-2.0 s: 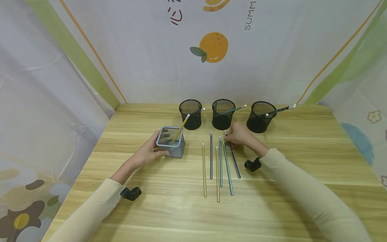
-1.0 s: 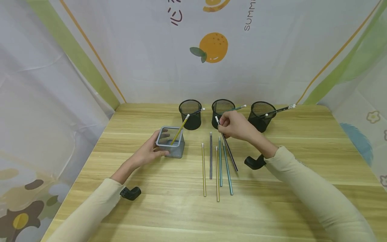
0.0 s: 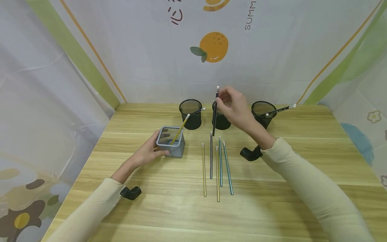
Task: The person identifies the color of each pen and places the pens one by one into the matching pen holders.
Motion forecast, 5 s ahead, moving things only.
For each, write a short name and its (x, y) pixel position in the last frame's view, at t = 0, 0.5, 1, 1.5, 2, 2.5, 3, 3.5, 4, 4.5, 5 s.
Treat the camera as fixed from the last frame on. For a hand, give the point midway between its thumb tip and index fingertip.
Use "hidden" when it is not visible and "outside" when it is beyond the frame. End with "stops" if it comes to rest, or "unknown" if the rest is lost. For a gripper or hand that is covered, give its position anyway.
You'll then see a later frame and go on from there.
dark blue pencil: (215, 112) (215, 104) (208, 100) (199, 96) (198, 95) (196, 98) (200, 106) stops
right hand: (214, 99) (216, 92) (209, 89) (199, 85) (197, 84) (194, 89) (190, 89) (191, 92) (201, 102) (209, 111) (216, 125)

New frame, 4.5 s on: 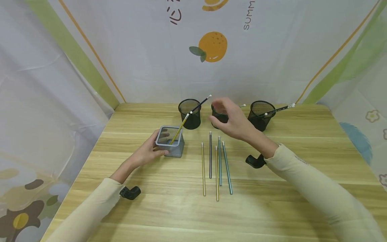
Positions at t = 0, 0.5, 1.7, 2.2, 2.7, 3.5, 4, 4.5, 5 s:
green pencil: (227, 168) (227, 168) (227, 168) (228, 168) (233, 167) (235, 167) (236, 163) (235, 146) (231, 133)
right hand: (208, 111) (215, 124) (223, 144) (223, 148) (225, 151) (226, 152) (228, 148) (228, 130) (226, 116)

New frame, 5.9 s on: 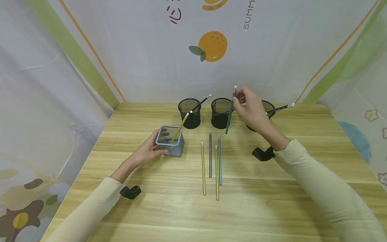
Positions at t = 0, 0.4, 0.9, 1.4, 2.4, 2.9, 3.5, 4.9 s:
green pencil: (231, 110) (232, 99) (235, 94) (237, 92) (230, 92) (215, 108) stops
right hand: (231, 98) (234, 88) (237, 83) (240, 80) (232, 81) (228, 84) (227, 90) (212, 128)

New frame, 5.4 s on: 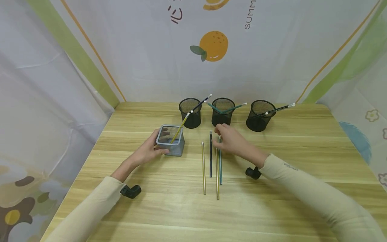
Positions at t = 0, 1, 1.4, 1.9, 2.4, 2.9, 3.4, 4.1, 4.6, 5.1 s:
green pencil: (221, 161) (220, 160) (221, 160) (225, 160) (226, 155) (231, 150) (231, 144) (231, 131) (231, 118) (231, 112)
right hand: (211, 138) (219, 144) (218, 144) (219, 143) (222, 140) (226, 133) (226, 126) (229, 115) (230, 106) (232, 100)

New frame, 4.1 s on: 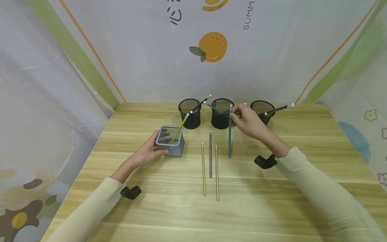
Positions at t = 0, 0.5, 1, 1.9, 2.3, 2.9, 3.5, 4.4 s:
green pencil: (230, 132) (230, 118) (230, 112) (230, 106) (231, 97) (234, 89) (230, 95) (223, 114)
right hand: (228, 115) (230, 106) (231, 101) (231, 93) (232, 84) (235, 76) (229, 85) (228, 83)

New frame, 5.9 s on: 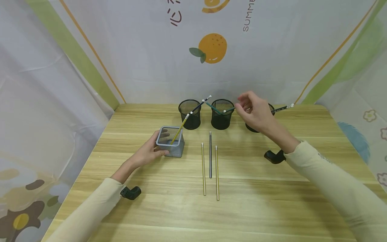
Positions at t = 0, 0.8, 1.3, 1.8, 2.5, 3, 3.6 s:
yellow pencil: (217, 173) (217, 173) (217, 173) (217, 173) (217, 173) (219, 173) (229, 172)
right hand: (235, 103) (234, 119) (229, 129) (223, 136) (218, 148) (218, 156) (220, 156)

